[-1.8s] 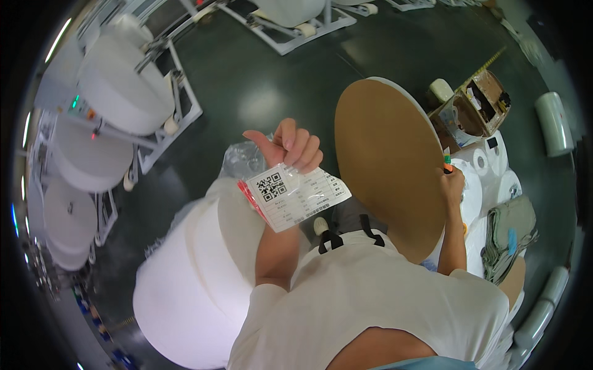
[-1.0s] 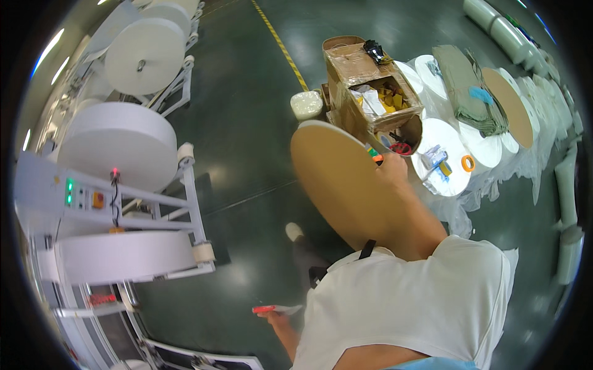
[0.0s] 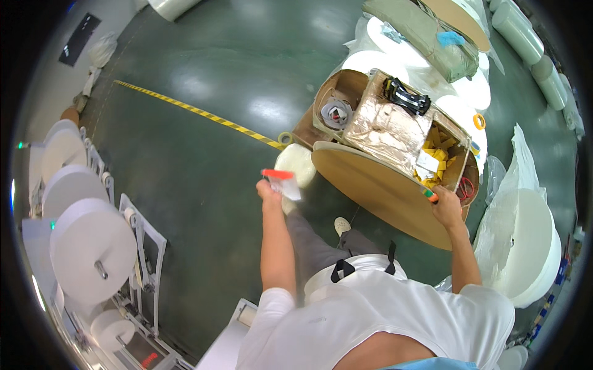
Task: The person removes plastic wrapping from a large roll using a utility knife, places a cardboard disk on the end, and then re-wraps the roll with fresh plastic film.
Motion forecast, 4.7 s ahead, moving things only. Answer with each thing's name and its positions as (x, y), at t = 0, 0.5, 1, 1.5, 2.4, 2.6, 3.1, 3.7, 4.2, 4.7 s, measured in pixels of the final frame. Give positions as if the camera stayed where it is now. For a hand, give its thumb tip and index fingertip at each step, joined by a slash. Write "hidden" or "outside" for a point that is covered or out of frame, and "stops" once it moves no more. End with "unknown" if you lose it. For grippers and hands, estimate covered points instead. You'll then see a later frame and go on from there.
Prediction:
green and orange utility knife: (433, 196) (410, 199) (410, 199) (298, 84) (230, 22) (199, 9) (216, 6) outside outside outside
pair of brown cardboard disks: (385, 194) (351, 168) (346, 167) (289, 126) hidden hidden hidden hidden hidden hidden
QR code label with red strip: (283, 183) (317, 137) (323, 129) (323, 129) hidden hidden hidden hidden hidden hidden
left hand: (267, 181)/(271, 174) (299, 127)/(295, 126) (289, 129)/(290, 129) (185, 166)/(187, 166) (145, 72)/(146, 72) (145, 82)/(146, 81) (149, 40)/(149, 40) (151, 27)/(150, 27) (151, 21)/(151, 21) (151, 5)/(151, 7)
right hand: (435, 201)/(432, 193) (410, 200)/(406, 189) (413, 200)/(409, 188) (295, 85)/(296, 72) (229, 25)/(231, 26) (197, 11)/(201, 12) (214, 6)/(214, 8) outside outside outside

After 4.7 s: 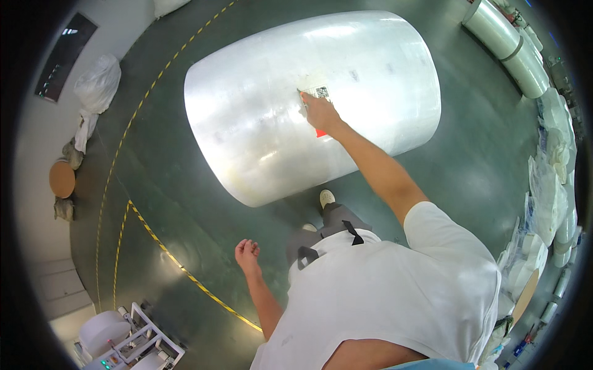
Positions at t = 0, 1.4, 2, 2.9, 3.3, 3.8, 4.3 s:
green and orange utility knife: (305, 97) (347, 80) (351, 126) (342, 133) (311, 144) (356, 93) (356, 106)
left hand: (247, 242)/(245, 240) (252, 188)/(251, 187) (254, 162)/(255, 161) unknown
right hand: (312, 110)/(305, 96) (365, 88)/(343, 81) (355, 137)/(350, 119) (336, 138)/(342, 129) (308, 151)/(313, 140) (363, 103)/(354, 89) (365, 112)/(352, 102)

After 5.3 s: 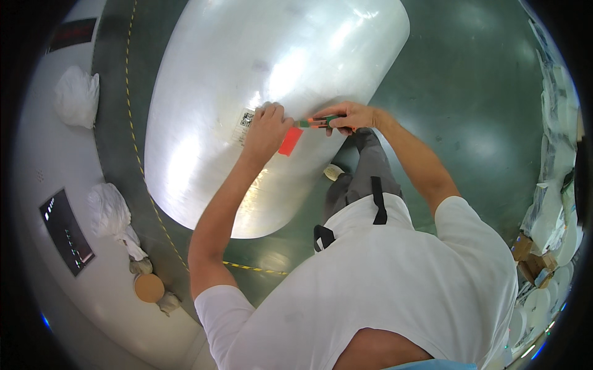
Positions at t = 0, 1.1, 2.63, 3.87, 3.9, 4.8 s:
green and orange utility knife: (318, 122) (325, 125) (412, 6) (415, 213) (412, 218) (464, 219)
large white roll: (266, 106) (266, 106) (247, 119) (236, 137) (239, 139) (267, 146)
QR code label with thin red edge: (252, 128) (238, 133) hidden hidden hidden (341, 214)
clear plastic wrapping: (266, 106) (266, 106) (247, 119) (239, 135) (242, 137) (266, 142)
left hand: (280, 127)/(284, 122) (270, 141)/(269, 139) (229, 249)/(232, 243) (141, 191)/(146, 189) (140, 191)/(146, 190) (350, 204)/(337, 203)
right hand: (332, 126)/(315, 119) (335, 134)/(321, 123) outside/(407, 8) (416, 207)/(411, 205) (414, 211)/(408, 207) (458, 229)/(465, 216)

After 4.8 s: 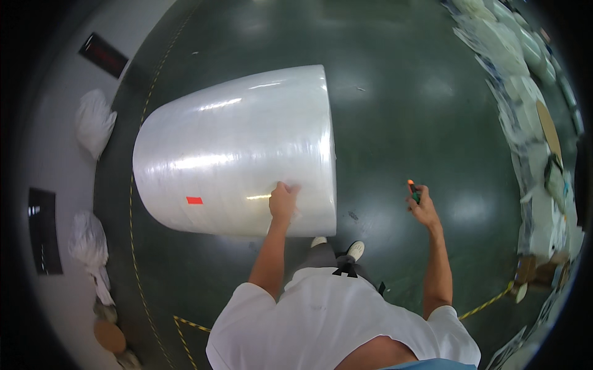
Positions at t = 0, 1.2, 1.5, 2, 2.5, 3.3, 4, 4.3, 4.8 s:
green and orange utility knife: (413, 191) (358, 123) (295, 123) (304, 129) (254, 135) (263, 126) (379, 131) (351, 142) (364, 151)
QR code label with thin red edge: (291, 199) (321, 215) (312, 196) (279, 198) (244, 184) (258, 187) (289, 197) (312, 194) (309, 197)
clear plastic wrapping: (241, 155) (249, 157) (249, 157) (249, 157) (248, 156) (251, 155) (263, 153) (267, 158) (267, 159)
left hand: (298, 188)/(288, 191) (302, 183)/(296, 190) (297, 164)/(289, 169) (272, 161)/(260, 156) (251, 152)/(246, 142) (263, 161)/(261, 156) (305, 161)/(300, 162) (324, 158)/(315, 154) (324, 167)/(317, 160)
right hand: (411, 201)/(414, 190) (354, 119)/(355, 122) (308, 120)/(294, 125) (318, 121)/(316, 125) (267, 131)/(261, 136) (278, 124)/(269, 128) (391, 128)/(373, 132) (370, 145)/(352, 140) (382, 151)/(362, 148)

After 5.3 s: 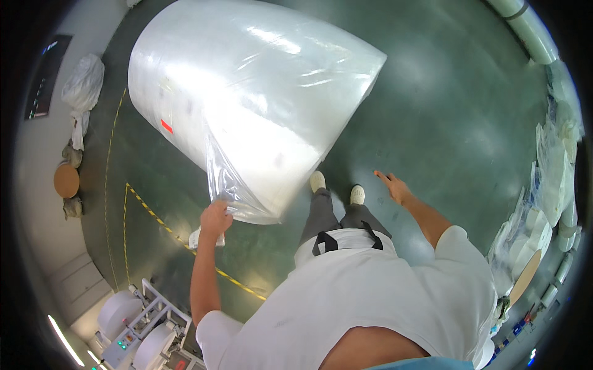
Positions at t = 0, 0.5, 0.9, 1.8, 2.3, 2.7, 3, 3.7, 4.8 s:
green and orange utility knife: (382, 177) (451, 207) (463, 60) outside outside (201, 61) (146, 44) (146, 44) (141, 43)
QR code label with thin red edge: (203, 238) (288, 165) (329, 91) (341, 34) (350, 27) (349, 21) outside outside outside
clear plastic wrapping: (241, 129) (256, 90) (268, 63) (254, 51) (253, 55) (258, 55) (268, 37) (219, 30) (210, 34)
left hand: (229, 216)/(226, 212) (280, 113)/(278, 124) (280, 63)/(293, 70) (295, 32)/(309, 35) (306, 30)/(319, 36) (310, 26)/(323, 29) outside (209, 18)/(208, 23) (221, 2)/(228, 2)
right hand: (392, 191)/(381, 170) (449, 209)/(450, 201) (464, 65)/(460, 58) outside outside (194, 55)/(205, 62) (144, 42)/(151, 46) (141, 40)/(146, 45) (138, 42)/(144, 42)

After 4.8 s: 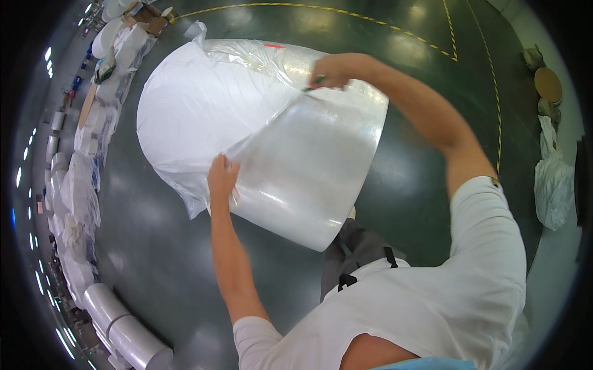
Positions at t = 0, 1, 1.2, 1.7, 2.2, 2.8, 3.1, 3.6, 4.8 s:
green and orange utility knife: (316, 83) (432, 139) (394, 133) (405, 133) (357, 91) (371, 104) (390, 48) (427, 33) outside
QR code label with thin red edge: (227, 199) (252, 203) (286, 183) (250, 358) (350, 268) (362, 236) (388, 144) (372, 69) outside
clear plastic wrapping: (292, 157) (315, 171) (334, 158) (249, 272) (283, 70) (283, 70) (332, 50) (356, 26) (356, 26)
gray-faced cardboard disk: hidden hidden hidden hidden hidden (374, 161) (402, 101) (386, 57) outside
left hand: (235, 162)/(227, 162) (299, 179)/(295, 166) (326, 157)/(321, 141) (275, 340)/(265, 330) (355, 230)/(339, 225) (389, 195)/(380, 200) (410, 119)/(406, 123) (385, 57)/(381, 58) outside
right hand: (328, 86)/(318, 89) (441, 150)/(428, 133) (401, 145)/(395, 127) (403, 142)/(402, 130) (363, 98)/(367, 91) (379, 103)/(369, 101) (395, 53)/(391, 52) (428, 37)/(426, 34) outside

